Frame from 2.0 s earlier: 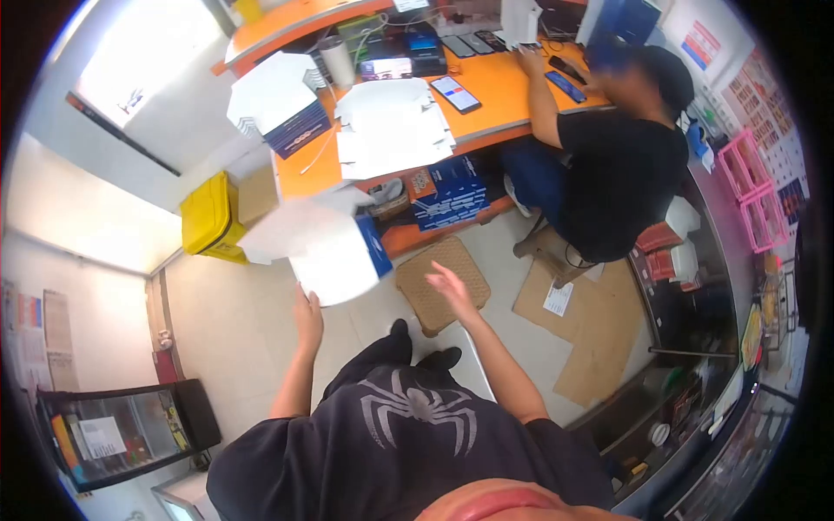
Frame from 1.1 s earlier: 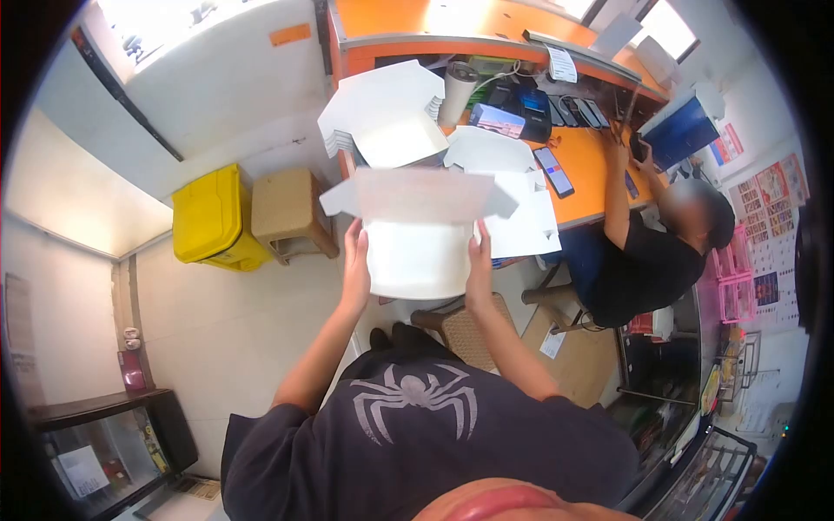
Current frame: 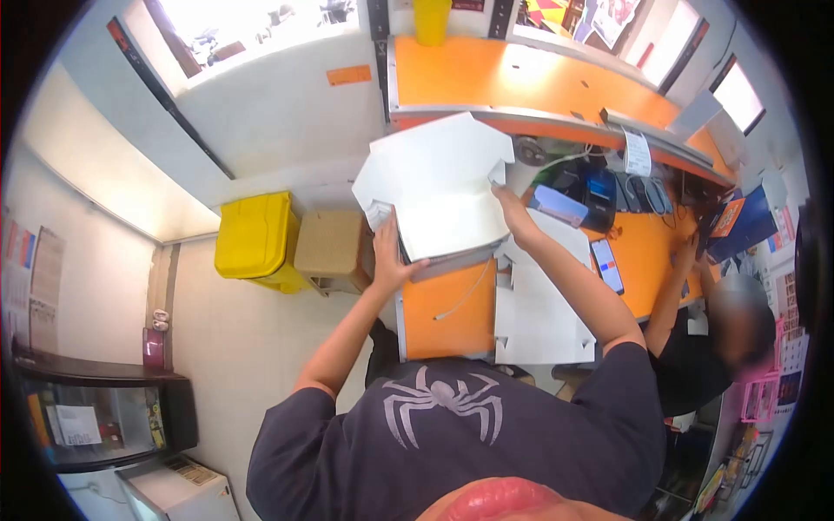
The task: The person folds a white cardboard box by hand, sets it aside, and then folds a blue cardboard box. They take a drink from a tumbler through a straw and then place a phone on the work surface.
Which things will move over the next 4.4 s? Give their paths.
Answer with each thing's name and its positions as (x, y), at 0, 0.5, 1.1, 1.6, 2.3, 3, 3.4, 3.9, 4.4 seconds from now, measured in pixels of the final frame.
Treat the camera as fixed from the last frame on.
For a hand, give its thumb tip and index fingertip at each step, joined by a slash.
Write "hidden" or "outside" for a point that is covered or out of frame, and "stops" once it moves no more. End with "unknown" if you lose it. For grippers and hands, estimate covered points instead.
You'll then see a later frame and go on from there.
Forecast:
folded cardboard food box, white inside and blue outside: (443, 195) (438, 199) (436, 207) (439, 209) (439, 209) (445, 209) (446, 215) (450, 212) (451, 209)
left hand: (432, 263)/(394, 211) (426, 258)/(387, 213) (416, 260)/(387, 211) (411, 257)/(388, 212) (406, 257)/(392, 213) (409, 252)/(395, 211) (418, 256)/(403, 214) (399, 221)/(396, 211) (437, 219)/(416, 196)
right hand: (496, 187)/(489, 186) (481, 199)/(485, 202) (482, 204)/(482, 208) (485, 208)/(485, 206) (486, 212)/(484, 213) (488, 217)/(485, 223) (481, 224)/(495, 227) (497, 220)/(499, 217) (502, 238)/(500, 229)

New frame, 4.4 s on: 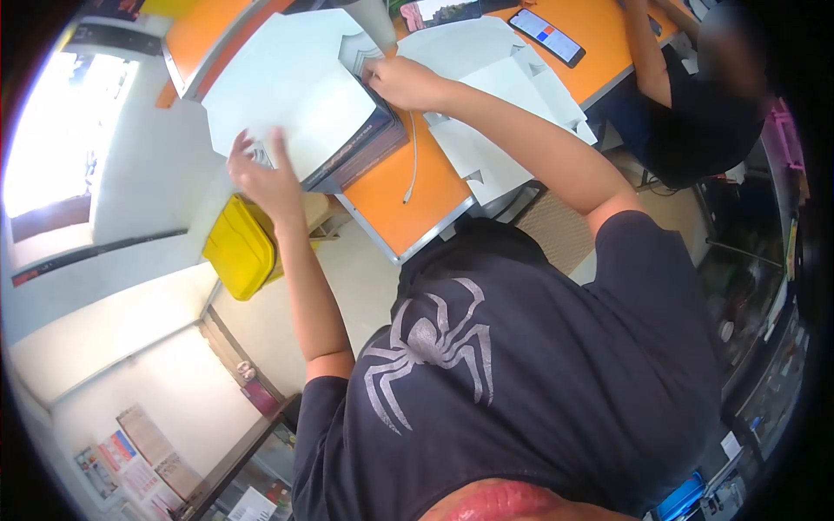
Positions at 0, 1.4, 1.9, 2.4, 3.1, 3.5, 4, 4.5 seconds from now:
folded cardboard food box, white inside and blue outside: (297, 107) (306, 79) (305, 98) (305, 105) (311, 118) (308, 123) (305, 116) (308, 111)
left hand: (278, 134)/(246, 135) (390, 128)/(383, 101) (277, 150)/(259, 152) (279, 146)/(259, 151) (282, 147)/(267, 151) (287, 149)/(268, 154) stops
right hand: (371, 85)/(367, 78) (394, 117)/(388, 107) (357, 94)/(355, 88) (359, 100)/(357, 94) (365, 91)/(363, 92) (364, 92)/(362, 92) (366, 90)/(364, 90) (358, 90)/(360, 79)

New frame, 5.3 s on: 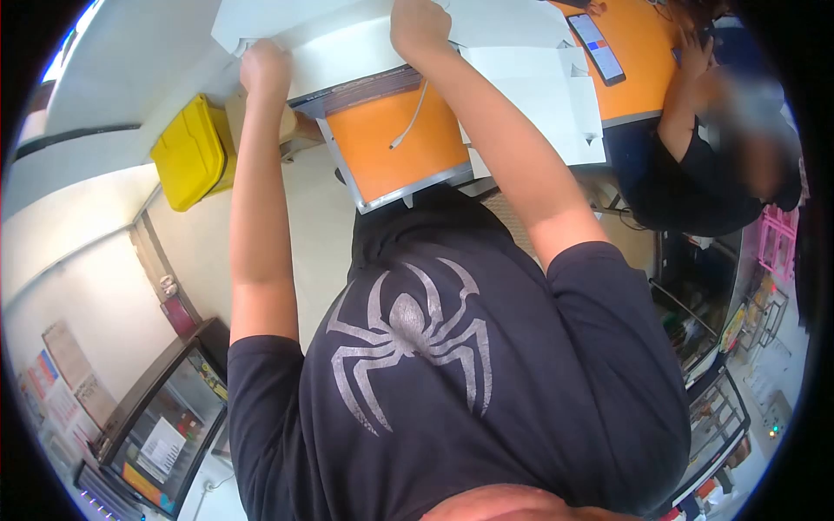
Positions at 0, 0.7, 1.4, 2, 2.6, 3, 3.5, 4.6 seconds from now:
folded cardboard food box, white inside and blue outside: (336, 36) (330, 18) (341, 13) (330, 11) stops
blue and orange Mang Katsu cardboard box, white inside: (528, 81) (528, 81) (528, 81) (510, 80) (509, 77) (522, 80) (668, 100) (353, 325)
left hand: (289, 52)/(273, 54) (287, 54)/(274, 57) (286, 56)/(263, 57) (468, 124)/(452, 103) (473, 109)/(465, 95) (481, 113)/(477, 102) (595, 198)/(581, 127) (313, 425)/(312, 370)
right hand: (405, 6)/(401, 11) (407, 11)/(407, 16) (401, 9)/(411, 18) (591, 128)/(608, 117) (586, 122)/(597, 116) (621, 115)/(623, 103) (690, 264)/(726, 257) (439, 502)/outside

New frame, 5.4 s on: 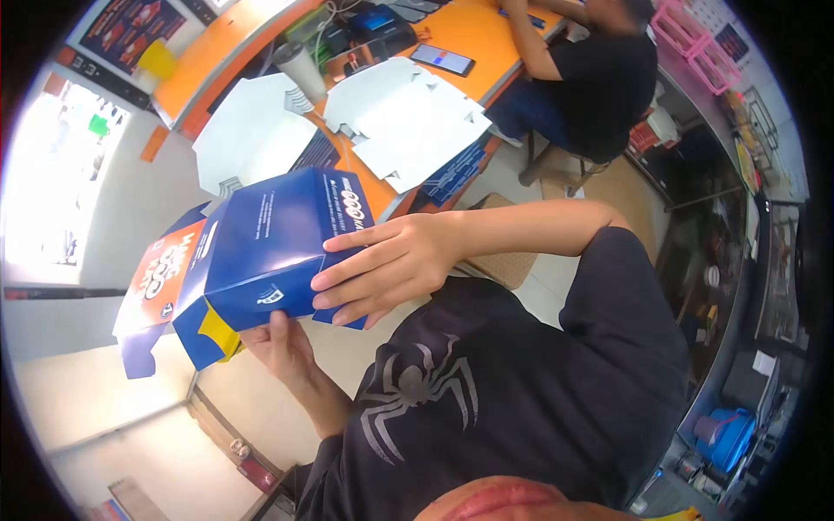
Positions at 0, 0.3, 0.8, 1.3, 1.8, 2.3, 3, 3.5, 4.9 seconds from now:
blue and orange Mang Katsu cardboard box, white inside: (248, 254) (235, 274) (235, 225) (213, 229) (197, 271) (238, 271) (254, 278) (261, 265) (206, 297)
left hand: (272, 313)/(239, 284) (282, 271)/(238, 259) (247, 268)/(243, 234) (228, 288)/(227, 242) (235, 286)/(214, 266) (271, 349)/(265, 343) (288, 308)/(285, 297) (286, 308)/(288, 308) (245, 312)/(227, 308)
right hand: (371, 316)/(339, 316) (347, 266)/(317, 247) (340, 223)/(319, 207) (307, 222)/(293, 219) (273, 258)/(257, 247) (257, 285)/(222, 263) (286, 287)/(267, 274) (280, 274)/(268, 262) (272, 305)/(233, 279)

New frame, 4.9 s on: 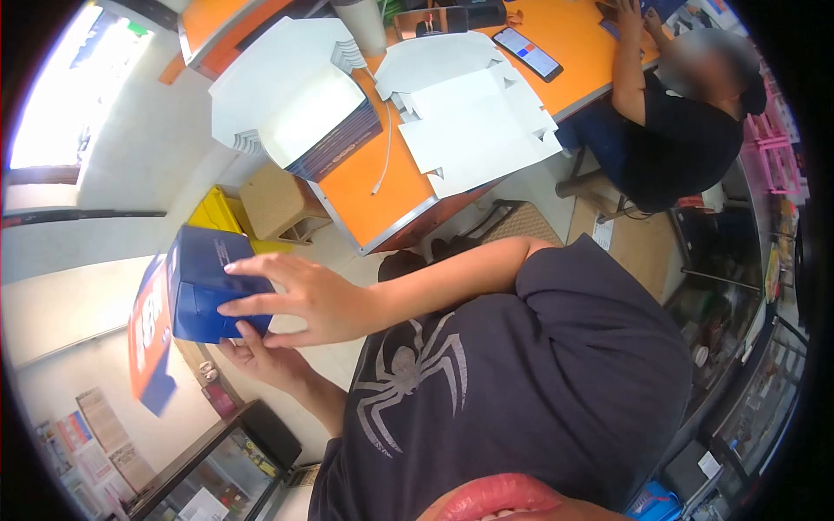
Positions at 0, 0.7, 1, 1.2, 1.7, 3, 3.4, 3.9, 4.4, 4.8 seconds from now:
blue and orange Mang Katsu cardboard box, white inside: (198, 293) (246, 272) (254, 273) (259, 267) (264, 262) (250, 268) (232, 259) (290, 261) (314, 177) (264, 199)
left hand: (239, 326)/(220, 310) (235, 299)/(240, 275) (241, 292)/(247, 270) (250, 289)/(254, 267) (266, 285)/(259, 270) (251, 281)/(263, 256) (204, 365)/(187, 331) (247, 354)/(233, 302) (269, 324)/(283, 250) (228, 330)/(206, 291)
right hand: (270, 337)/(228, 315) (298, 297)/(262, 261) (301, 293)/(268, 249) (300, 290)/(270, 252) (300, 295)/(269, 264) (296, 268)/(299, 218) (316, 273)/(307, 260) (319, 238)/(303, 212) (295, 277)/(280, 237) (298, 278)/(282, 267)

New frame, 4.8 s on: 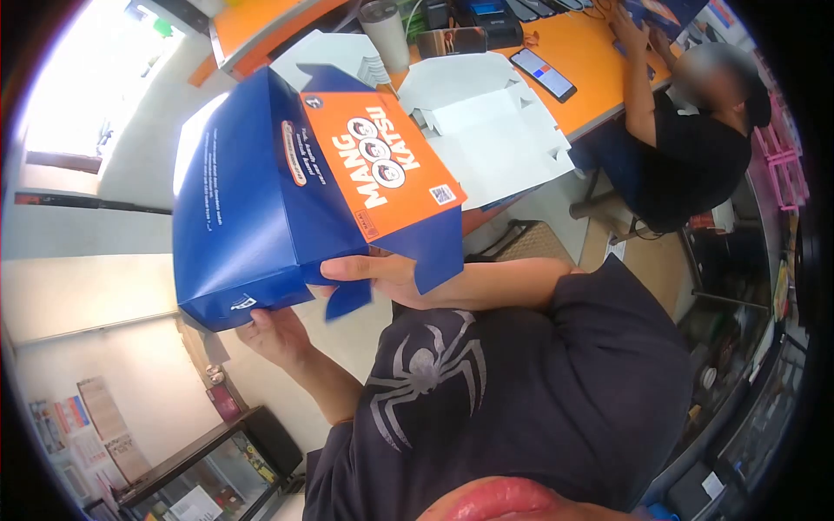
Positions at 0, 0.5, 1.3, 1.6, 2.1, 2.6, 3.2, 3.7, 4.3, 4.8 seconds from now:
blue and orange Mang Katsu cardboard box, white inside: (297, 195) (255, 248) (296, 237) (291, 250) (298, 249) (282, 256) (238, 257) (316, 291) (284, 304) (221, 226)
left hand: (249, 317)/(231, 280) (255, 302)/(227, 283) (283, 294)/(249, 285) (299, 284)/(265, 271) (314, 272)/(291, 255) (306, 281)/(287, 254) (265, 284)/(253, 279) (320, 354)/(317, 343) (215, 353)/(195, 331) (239, 318)/(212, 290)
right hand: (327, 266)/(311, 257) (322, 255)/(299, 246) (323, 259)/(316, 232) (325, 254)/(314, 234) (322, 246)/(312, 236) (323, 238)/(329, 233) (324, 362)/(333, 361) (319, 341)/(274, 318) (334, 328)/(320, 316) (300, 300)/(286, 301)

